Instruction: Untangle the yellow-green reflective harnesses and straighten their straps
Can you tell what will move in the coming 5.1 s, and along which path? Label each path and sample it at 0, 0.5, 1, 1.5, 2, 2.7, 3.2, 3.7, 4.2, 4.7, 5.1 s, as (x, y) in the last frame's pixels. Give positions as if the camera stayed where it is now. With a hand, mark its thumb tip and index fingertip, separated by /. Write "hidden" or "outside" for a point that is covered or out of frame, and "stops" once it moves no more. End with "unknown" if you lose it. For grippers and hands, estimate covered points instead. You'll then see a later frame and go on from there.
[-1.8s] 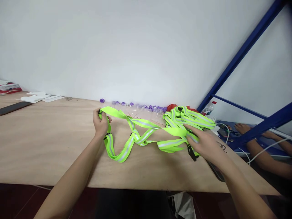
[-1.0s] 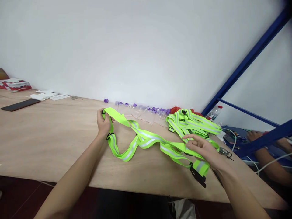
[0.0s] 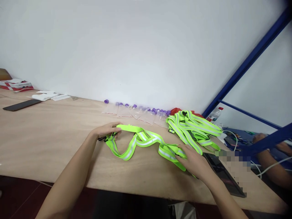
yellow-green reflective harness: (146, 139) (143, 139) (145, 133) (155, 128) (157, 119) (152, 118) (150, 112) (151, 112) (146, 115) (147, 119) (156, 120)
left hand: (122, 131)/(123, 130) (127, 131)/(121, 135) (130, 131)/(129, 133) (141, 118)/(140, 118) (152, 107)/(150, 103) (142, 92)/(138, 91) (139, 86)/(137, 83) (139, 91)/(139, 70) (138, 91)/(134, 85) (137, 93)/(134, 94) (142, 107)/(144, 108)
right hand: (178, 154)/(176, 148) (165, 150)/(162, 138) (157, 126)/(156, 123) (178, 101)/(167, 100) (180, 98)/(179, 91) (169, 103)/(171, 98) (174, 100)/(177, 107) (175, 104)/(171, 98) (165, 105)/(163, 98) (162, 108)/(162, 108) (181, 98)/(179, 110)

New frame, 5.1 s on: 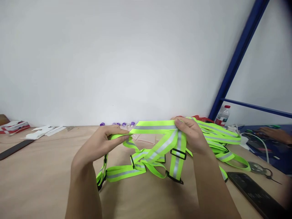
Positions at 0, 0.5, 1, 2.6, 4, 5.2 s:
yellow-green reflective harness: (148, 153) (145, 152) (140, 147) (131, 152) (115, 143) (132, 144)
left hand: (129, 138)/(133, 137) (115, 113)/(124, 124) (116, 114)/(129, 112) (75, 106)/(92, 102) (101, 109)/(93, 100) (124, 121)/(122, 120)
right hand: (173, 118)/(176, 132) (162, 125)/(162, 131) (147, 135)/(144, 116) (150, 124)/(144, 139) (138, 143)/(140, 152) (160, 123)/(157, 108)

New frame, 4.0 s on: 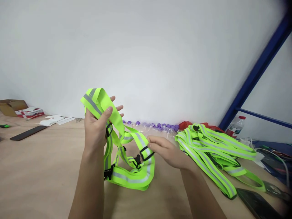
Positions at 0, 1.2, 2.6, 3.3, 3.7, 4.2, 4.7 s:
yellow-green reflective harness: (124, 140) (140, 143) (139, 149) (150, 149) (150, 146) (140, 136) (146, 144)
left hand: (115, 105)/(107, 95) (134, 119)/(131, 118) (135, 112)/(137, 111) (157, 132)/(152, 117) (149, 129)/(152, 120) (128, 116)/(121, 96) (139, 127)/(146, 107)
right hand: (146, 143)/(147, 152) (171, 126)/(168, 110) (147, 147)/(148, 147) (167, 127)/(166, 124) (180, 118)/(174, 119) (166, 129)/(163, 123) (167, 144)/(164, 143)

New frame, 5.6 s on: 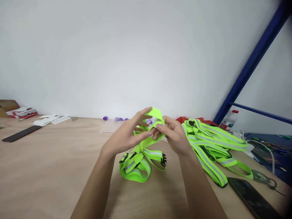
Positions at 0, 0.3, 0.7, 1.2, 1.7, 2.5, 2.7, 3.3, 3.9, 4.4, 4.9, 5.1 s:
yellow-green reflective harness: (142, 149) (154, 148) (165, 144) (147, 167) (137, 162) (141, 157) (150, 156) (150, 151) (147, 146) (145, 142) (139, 139) (138, 136)
left hand: (152, 133)/(152, 109) (147, 146)/(152, 127) (133, 123)/(131, 123) (111, 102)/(113, 102) (126, 110)/(123, 108) (134, 132)/(136, 140) (144, 152)/(150, 158) (158, 124)/(150, 139) (146, 115)/(145, 126) (144, 115)/(143, 126) (127, 109)/(128, 118) (123, 107)/(124, 115)
right hand: (155, 125)/(156, 127) (179, 113)/(180, 117) (196, 110)/(196, 113) (184, 111)/(184, 115) (143, 135)/(141, 134) (164, 117)/(165, 114) (172, 117)/(176, 114) (174, 120)/(179, 120) (171, 120)/(167, 117) (162, 120)/(160, 111) (150, 129)/(150, 131) (154, 124)/(155, 124)

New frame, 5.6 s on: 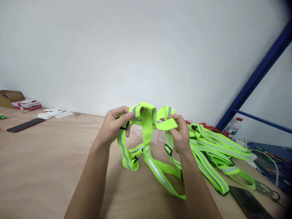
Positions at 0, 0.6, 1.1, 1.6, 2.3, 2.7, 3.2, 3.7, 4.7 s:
yellow-green reflective harness: (147, 143) (155, 149) (151, 154) (147, 145) (149, 156) (146, 156) (149, 160) (147, 152) (154, 148)
left hand: (136, 113)/(133, 120) (152, 141)/(142, 145) (149, 131)/(152, 131) (149, 115)/(146, 120) (157, 127)/(158, 128) (154, 127)/(158, 121) (146, 149)/(160, 140) (122, 118)/(147, 120) (130, 111)/(147, 131)
right hand: (166, 125)/(168, 119) (175, 132)/(162, 119) (146, 140)/(148, 138) (153, 159)/(136, 134) (152, 140)/(150, 118) (151, 129)/(148, 127) (154, 137)/(146, 134) (170, 122)/(166, 121) (185, 118)/(183, 121)

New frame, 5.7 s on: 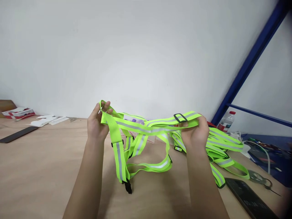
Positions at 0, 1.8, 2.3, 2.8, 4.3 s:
yellow-green reflective harness: (141, 137) (125, 148) (128, 146) (127, 146) (146, 134)
left hand: (101, 101)/(103, 104) (119, 109)/(121, 101) (116, 107)/(118, 98) (113, 106)/(115, 97) (133, 131)/(130, 131)

